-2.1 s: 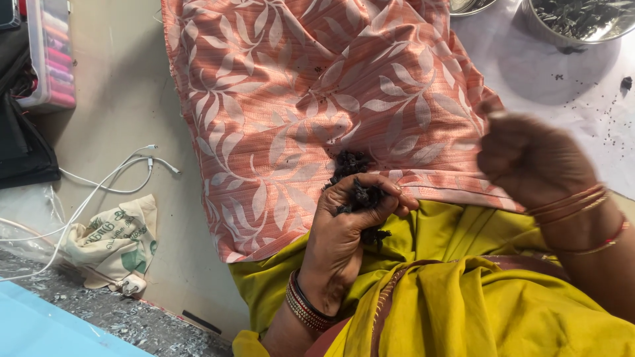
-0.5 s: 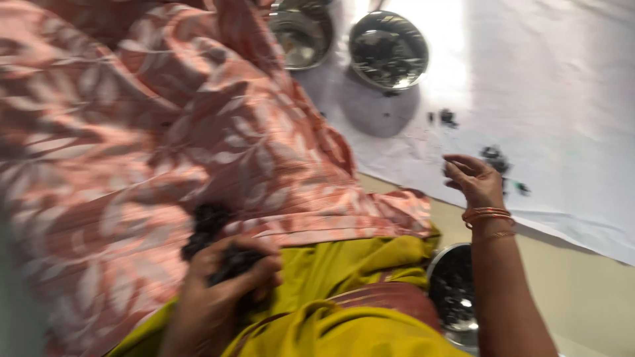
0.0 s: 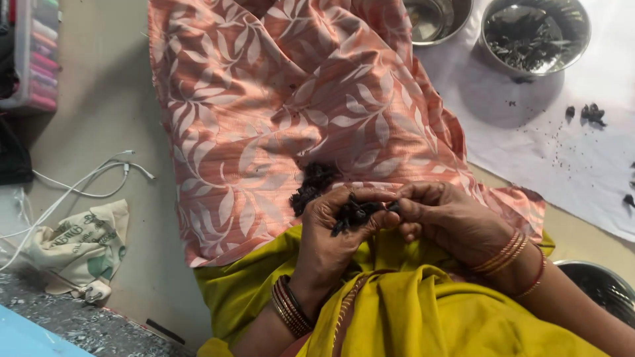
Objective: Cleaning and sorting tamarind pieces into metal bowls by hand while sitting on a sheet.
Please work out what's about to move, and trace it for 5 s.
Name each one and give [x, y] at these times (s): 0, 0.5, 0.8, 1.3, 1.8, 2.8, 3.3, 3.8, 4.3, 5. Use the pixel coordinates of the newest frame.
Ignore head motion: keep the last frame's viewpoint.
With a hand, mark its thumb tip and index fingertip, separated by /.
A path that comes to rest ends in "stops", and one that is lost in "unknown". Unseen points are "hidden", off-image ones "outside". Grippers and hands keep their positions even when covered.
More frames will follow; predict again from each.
bunch of dark tamarind pieces: [352, 213] [349, 210] [352, 213] [346, 210] [352, 218] [334, 200] [345, 207] [338, 203] [341, 206] [366, 217]
small dark tamarind piece: [393, 206] [393, 210] [393, 211] [390, 206] [394, 219] [375, 195] [382, 208] [377, 198] [380, 200] [395, 212]
left hand: [390, 217]/[391, 197] [387, 213]/[383, 203] [395, 218]/[391, 204] [385, 210]/[380, 203] [389, 226]/[386, 216] [364, 192]/[364, 189] [373, 208]/[370, 200] [367, 198]/[363, 198] [372, 200]/[367, 197] [399, 228]/[401, 205]
right hand: [408, 200]/[397, 207] [402, 220]/[394, 204] [402, 218]/[394, 214] [400, 210]/[398, 197] [402, 219]/[411, 200] [401, 189]/[399, 185] [393, 213]/[391, 219] [385, 232]/[393, 231] [386, 228]/[395, 229] [402, 190]/[411, 194]

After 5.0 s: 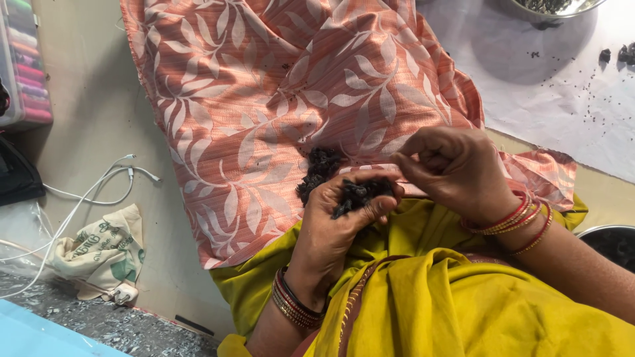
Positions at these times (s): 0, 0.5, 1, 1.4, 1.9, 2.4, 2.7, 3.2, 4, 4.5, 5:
bunch of dark tamarind pieces: [357, 194] [335, 192] [338, 193] [326, 185] [340, 199] [357, 210] [345, 203] [316, 194] [309, 200] [330, 200] [319, 197]
small dark tamarind piece: [387, 185] [367, 172] [375, 175] [353, 167] hidden hidden hidden hidden hidden hidden hidden
left hand: [392, 202]/[394, 178] [367, 187]/[357, 177] [376, 191]/[363, 181] [351, 179]/[346, 166] [378, 201]/[372, 191] [393, 220]/[394, 210] [379, 205]/[371, 190] [349, 186]/[339, 175] [339, 193]/[330, 183] [365, 200]/[354, 188] [351, 193]/[342, 183]
right hand: [396, 160]/[407, 163] [417, 222]/[416, 225] outside/[468, 96] [430, 248]/[363, 175] [456, 114]/[446, 134] [525, 85]/[508, 107] [433, 181]/[402, 147] [559, 187]/[500, 228] [505, 148]/[468, 182] [401, 254]/[373, 205] [575, 151]/[478, 212]

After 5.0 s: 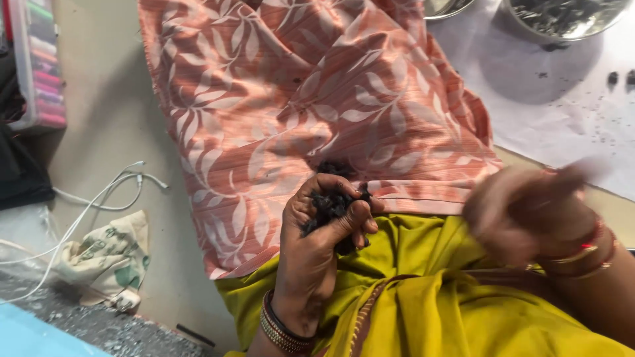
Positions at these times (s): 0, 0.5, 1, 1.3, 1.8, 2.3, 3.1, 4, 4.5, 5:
bunch of dark tamarind pieces: [330, 206] [335, 199] [336, 203] [343, 207] [334, 204] [343, 205] [323, 205] [330, 200] [364, 199] [358, 183]
small dark tamarind piece: hidden hidden hidden hidden hidden hidden hidden outside [560, 156] [403, 183]
left hand: [362, 203]/[353, 193] [356, 196]/[353, 181] [363, 201]/[357, 189] [376, 209]/[370, 199] [364, 201]/[356, 189] [383, 206]/[374, 189] [353, 201]/[350, 198] [361, 210]/[366, 206] [399, 199]/[400, 189] [396, 185]/[390, 177]
right hand: [592, 167]/[491, 226] [432, 264]/[369, 194] [483, 134]/[475, 143] [538, 115]/[519, 121] [429, 202]/[405, 211] [440, 234]/[377, 178] [504, 124]/[486, 110] outside [428, 198]/[395, 184] [444, 158]/[432, 166]

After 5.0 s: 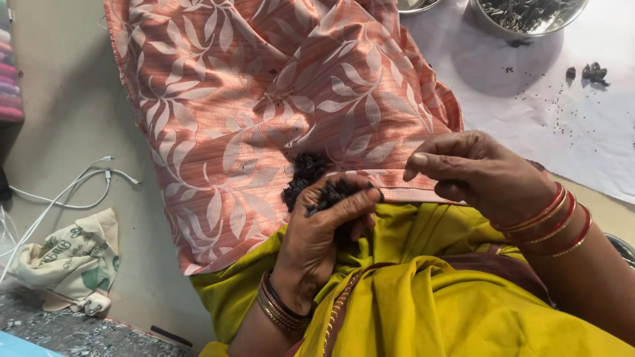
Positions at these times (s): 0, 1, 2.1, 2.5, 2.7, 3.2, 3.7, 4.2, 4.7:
bunch of dark tamarind pieces: [334, 195] [333, 189] [359, 205] [343, 201] [330, 196] [315, 194] [326, 195] [331, 202] [345, 205]
small dark tamarind piece: [380, 195] [377, 184] [398, 209] [378, 193] [372, 185] [357, 178] [358, 180] hidden hidden
left hand: [374, 197]/[368, 189] [370, 187]/[361, 179] [395, 213]/[400, 206] [380, 204]/[375, 189] [367, 198]/[366, 187] [353, 193]/[351, 187] [362, 194]/[359, 177] [367, 202]/[370, 194] [388, 217]/[390, 202]
right hand: [421, 170]/[409, 177] [386, 209]/[399, 211] [397, 182]/[407, 185] [413, 178]/[426, 183] [413, 194]/[420, 196] [573, 222]/[494, 221] [426, 259]/[372, 180] [473, 134]/[463, 144] [484, 134]/[485, 119]

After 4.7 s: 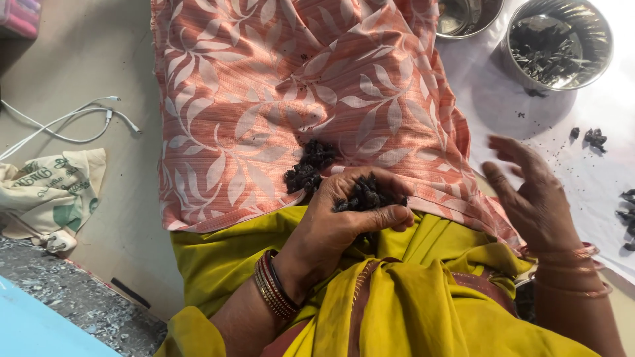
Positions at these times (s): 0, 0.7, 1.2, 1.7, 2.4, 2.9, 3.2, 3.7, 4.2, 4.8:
bunch of dark tamarind pieces: [363, 195] [346, 183] [348, 187] [354, 190] [366, 199] [356, 192] [347, 187] [351, 182] [355, 191] [342, 201]
left hand: [405, 215]/[408, 201] [384, 193]/[376, 182] [386, 195]/[383, 182] [390, 199]/[389, 187] [404, 218]/[402, 210] [390, 203]/[383, 190] [388, 198]/[379, 187] [386, 191]/[383, 179] [388, 197]/[385, 189] [376, 215]/[380, 212]
right hand: [494, 162]/[496, 148] [604, 221]/[535, 238] [451, 277]/[390, 187] [437, 230]/[405, 210] [511, 162]/[497, 169] [538, 198]/[506, 219] [499, 221]/[465, 233] [445, 261]/[396, 187] [484, 150]/[463, 166] [558, 179]/[546, 179]

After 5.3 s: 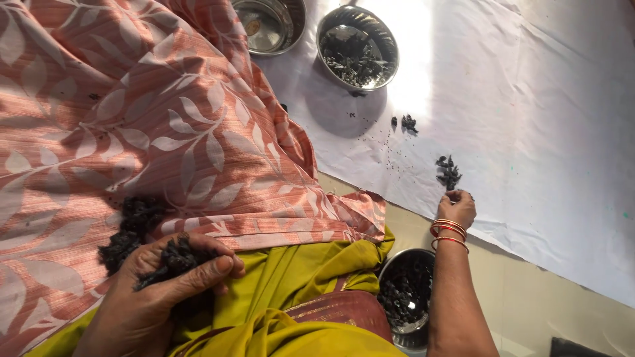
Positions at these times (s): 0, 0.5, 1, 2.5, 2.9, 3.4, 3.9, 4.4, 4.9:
bunch of dark tamarind pieces: [174, 261] [200, 265] [210, 281] [200, 268] [210, 271] [218, 276] [204, 269] [199, 283] [198, 279]
small dark tamarind piece: [450, 186] [292, 217] [269, 254] [252, 254] [268, 267] [268, 286] [249, 254] [254, 268] [251, 261]
left hand: [221, 265]/[223, 259] [250, 261]/[248, 251] [261, 273]/[259, 252] [252, 262]/[248, 254] [254, 268]/[245, 257] [257, 283]/[257, 270] [247, 269]/[255, 243] [241, 279]/[239, 267] [245, 275]/[241, 266]
right hand: [444, 198]/[450, 197] [305, 212]/[308, 177] [275, 254]/[256, 215] [277, 235]/[285, 231] [274, 247]/[278, 247] [271, 243]/[277, 246] [290, 218]/[304, 217] [345, 234]/[289, 202] [350, 255]/[259, 198]

